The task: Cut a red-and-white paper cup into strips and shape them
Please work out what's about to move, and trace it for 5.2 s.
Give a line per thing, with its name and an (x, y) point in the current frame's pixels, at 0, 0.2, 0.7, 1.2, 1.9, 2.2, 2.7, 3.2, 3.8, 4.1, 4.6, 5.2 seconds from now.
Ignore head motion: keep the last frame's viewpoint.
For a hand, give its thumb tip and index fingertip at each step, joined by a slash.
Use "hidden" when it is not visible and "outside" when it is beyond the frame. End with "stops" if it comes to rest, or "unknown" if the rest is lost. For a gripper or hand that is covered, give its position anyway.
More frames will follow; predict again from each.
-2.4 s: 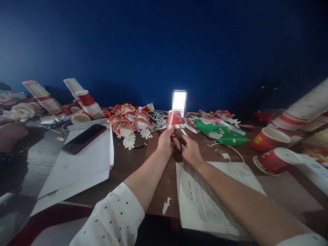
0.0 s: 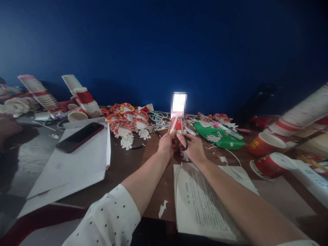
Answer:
black-handled scissors: (184, 137) (184, 138) (184, 138) (176, 144) (177, 143) (177, 143) (178, 142) (178, 141) (179, 140) (179, 139) (182, 139) (184, 136)
left hand: (176, 128)/(173, 135) (174, 129)/(173, 134) (172, 128)/(171, 131) (169, 125)/(168, 131) (171, 126)/(170, 131) (171, 126)/(171, 131) (171, 125)/(171, 131) (174, 126)/(173, 131) (175, 128)/(174, 131) stops
right hand: (177, 133)/(177, 140) (178, 133)/(179, 142) (177, 137)/(178, 139) (169, 145)/(170, 144) (170, 143)/(171, 142) (171, 143)/(171, 143) (171, 142)/(174, 146) (172, 140)/(173, 142) (173, 138)/(174, 142) (173, 137)/(174, 141) (175, 135)/(177, 141) (177, 131)/(179, 138)

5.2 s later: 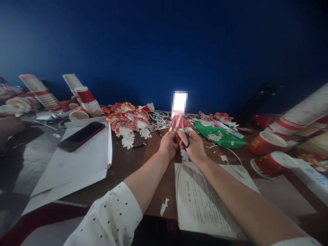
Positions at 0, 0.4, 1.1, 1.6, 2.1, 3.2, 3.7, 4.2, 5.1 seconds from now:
red-and-white paper cup with cut strips: (179, 123) (175, 122) (170, 120) (170, 119) (171, 120) (173, 121) (173, 122) (176, 124) (177, 124)
black-handled scissors: (185, 135) (184, 136) (181, 141) (179, 143) (179, 142) (179, 143) (179, 141) (180, 139) (183, 137)
left hand: (177, 127)/(175, 132) (167, 120)/(174, 128) (171, 125)/(171, 127) (175, 124)/(172, 128) (176, 124)/(173, 129) unknown
right hand: (178, 130)/(180, 137) (177, 133)/(180, 137) (174, 140)/(178, 141) (171, 144)/(175, 143) (173, 142)/(176, 142) (173, 142)/(175, 141) (173, 142)/(175, 141) (173, 137)/(176, 137) (176, 134)/(177, 138)

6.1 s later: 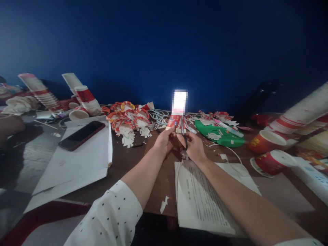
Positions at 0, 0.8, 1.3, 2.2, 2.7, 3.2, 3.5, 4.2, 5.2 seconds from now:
red-and-white paper cup with cut strips: hidden (169, 118) (170, 118) (171, 117) (171, 118) (170, 118) (170, 118) (173, 121) (174, 122)
black-handled scissors: (184, 136) (178, 141) (179, 142) (179, 140) (178, 139) (178, 140) (178, 140) (181, 138) (182, 139)
right hand: (177, 135)/(180, 137) (170, 143)/(174, 143) (171, 142)/(173, 142) (173, 142)/(176, 141) (173, 142)/(175, 141) (173, 142)/(175, 141) (173, 141)/(176, 142) (175, 138)/(177, 139) (176, 140)/(179, 141)

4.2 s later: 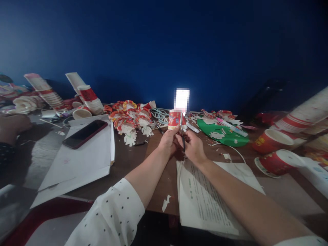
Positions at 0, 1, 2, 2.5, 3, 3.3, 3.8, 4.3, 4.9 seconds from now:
red-and-white paper cup with cut strips: (175, 120) (176, 121) (178, 122) (176, 122) (173, 123) (164, 119) (169, 119) (177, 122) (188, 126)
black-handled scissors: (183, 137) (184, 138) (185, 137) (186, 137) (186, 139) (185, 140) (198, 130) (200, 129) (206, 125)
left hand: (180, 125)/(178, 130) (180, 127)/(180, 133) (180, 126)/(182, 133) (180, 127)/(182, 133) (179, 124)/(181, 129) (169, 121)/(167, 122) (171, 122)/(171, 121) (174, 125)/(174, 122) (192, 134)/(191, 132)
right hand: (177, 137)/(179, 138) (178, 139)/(181, 140) (178, 135)/(180, 137) (178, 136)/(182, 139) (178, 137)/(181, 139) (180, 140)/(184, 137) (202, 136)/(205, 132) (197, 130)/(198, 125) (199, 127)/(200, 121)

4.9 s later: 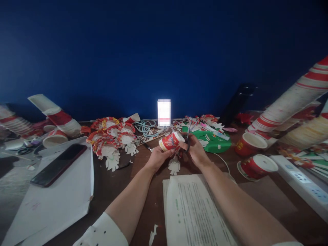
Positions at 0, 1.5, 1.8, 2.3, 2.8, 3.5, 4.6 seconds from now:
red-and-white paper cup with cut strips: (171, 141) (157, 139) (154, 139) (153, 139) (152, 137) (159, 141) (170, 143)
black-handled scissors: (188, 139) (175, 150) (174, 151) (175, 151) (177, 148) (183, 146) hidden
left hand: (175, 150)/(174, 146) (153, 137)/(155, 136) (151, 136)/(152, 135) (152, 134)/(153, 134) (151, 134)/(152, 134) (160, 139)/(159, 137) (171, 145)/(172, 143)
right hand: (180, 142)/(182, 134) (171, 157)/(169, 151) (170, 159)/(168, 155) (171, 158)/(169, 155) (175, 151)/(174, 145) (188, 147)/(191, 148) (175, 150)/(176, 134)

